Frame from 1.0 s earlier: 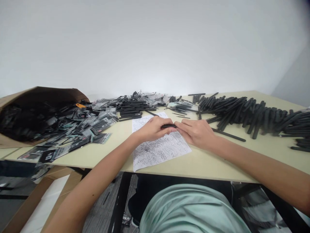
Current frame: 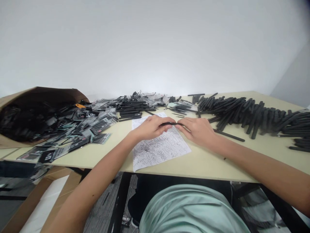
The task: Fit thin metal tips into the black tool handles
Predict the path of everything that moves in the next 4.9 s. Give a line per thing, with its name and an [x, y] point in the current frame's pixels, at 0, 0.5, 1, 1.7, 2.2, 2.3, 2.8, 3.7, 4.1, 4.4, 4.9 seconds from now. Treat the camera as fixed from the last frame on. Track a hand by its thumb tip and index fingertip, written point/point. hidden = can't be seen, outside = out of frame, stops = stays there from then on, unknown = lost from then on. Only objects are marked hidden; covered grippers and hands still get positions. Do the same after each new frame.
left hand: [172, 126]/[176, 124] [174, 130]/[172, 128] [174, 128]/[170, 132] [173, 128]/[172, 127] [174, 127]/[171, 131] [174, 129]/[173, 127] [173, 127]/[170, 131] [173, 126]/[168, 131] [174, 129]/[173, 125] [173, 129]/[174, 127] [173, 127]/[172, 127]

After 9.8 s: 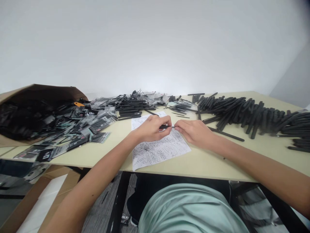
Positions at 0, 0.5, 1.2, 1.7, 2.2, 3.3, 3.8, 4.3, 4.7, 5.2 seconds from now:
black pen-like handle: [164, 127] [158, 121] [158, 122] [159, 124] [160, 125] [156, 113] [156, 114] [156, 116] [157, 118] [159, 119]
thin metal-tipped rod: hidden [170, 121] [186, 113] hidden hidden hidden hidden hidden hidden hidden
thin metal-tipped rod: hidden hidden hidden hidden [188, 110] [178, 110] [177, 111] [176, 114] [174, 117] [167, 119]
left hand: [171, 129]/[169, 130] [168, 123]/[165, 124] [164, 124]/[161, 124] [165, 127]/[162, 127] [166, 127]/[163, 127] [163, 113]/[167, 110] [163, 113]/[167, 111] [163, 117]/[164, 117] [165, 120]/[165, 119] [167, 121]/[166, 121]
right hand: [177, 129]/[178, 131] [183, 122]/[180, 122] [193, 114]/[193, 114] [194, 115]/[194, 116] [196, 114]/[196, 115] [193, 112]/[190, 113] [193, 113]/[190, 114] [191, 114]/[188, 114] [188, 117]/[186, 119] [181, 122]/[180, 118]

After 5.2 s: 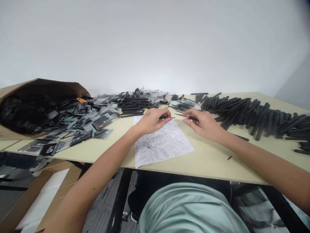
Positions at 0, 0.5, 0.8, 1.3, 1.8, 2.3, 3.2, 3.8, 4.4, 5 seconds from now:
black pen-like handle: [163, 117] [162, 115] [162, 115] [168, 121] [172, 124] [173, 125] [173, 122] [172, 123] [172, 122] [173, 113]
left hand: [171, 119]/[170, 119] [169, 116]/[168, 115] [169, 116]/[168, 116] [178, 126]/[176, 117] [181, 129]/[179, 114] [182, 131]/[180, 119] [177, 125]/[177, 123] [176, 127]/[178, 123] [177, 126]/[177, 123] [174, 115]/[173, 114]
right hand: [185, 120]/[184, 117] [189, 117]/[186, 115] [190, 116]/[187, 115] [182, 125]/[177, 124] [179, 128]/[175, 126] [180, 126]/[180, 126] [181, 127]/[180, 123] [182, 125]/[179, 126] [183, 125]/[179, 125] [189, 116]/[186, 112]

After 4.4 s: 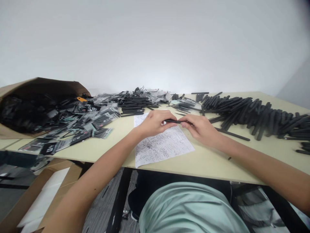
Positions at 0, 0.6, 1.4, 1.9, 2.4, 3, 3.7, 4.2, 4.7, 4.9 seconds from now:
black pen-like handle: [172, 121] [174, 113] [175, 112] [175, 116] [175, 113] [174, 115] [174, 116] [173, 118] [175, 119] [175, 120]
left hand: [177, 125]/[178, 123] [174, 115]/[173, 114] [173, 114]/[173, 113] [174, 118]/[174, 117] [173, 115]/[172, 114] [174, 117]/[174, 116] [174, 119]/[174, 117] [173, 121]/[173, 119] stops
right hand: [183, 124]/[180, 124] [189, 115]/[186, 112] [189, 115]/[187, 109] [189, 113]/[190, 124] [190, 113]/[188, 114] [188, 112]/[186, 114] [187, 114]/[187, 120] [187, 116]/[188, 123] [187, 115]/[193, 132] [186, 114]/[192, 133]

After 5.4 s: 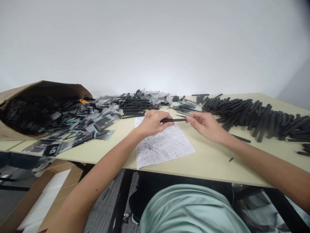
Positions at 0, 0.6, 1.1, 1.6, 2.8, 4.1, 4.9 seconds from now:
black pen-like handle: [174, 120] [177, 123] [213, 97] [244, 93] [228, 106] hidden hidden
black pen-like handle: hidden hidden hidden [138, 115] [141, 116] [175, 126] [173, 127]
left hand: [174, 123]/[172, 121] [174, 124]/[173, 122] [150, 112]/[150, 112] [137, 119]/[141, 115] [141, 118]/[144, 116] [176, 128]/[176, 125] [175, 129]/[176, 125]
right hand: [187, 118]/[188, 125] [185, 117]/[194, 134] [218, 93]/[218, 95] [239, 94]/[239, 91] [222, 108]/[228, 106] [182, 128]/[180, 128] [181, 130]/[180, 130]

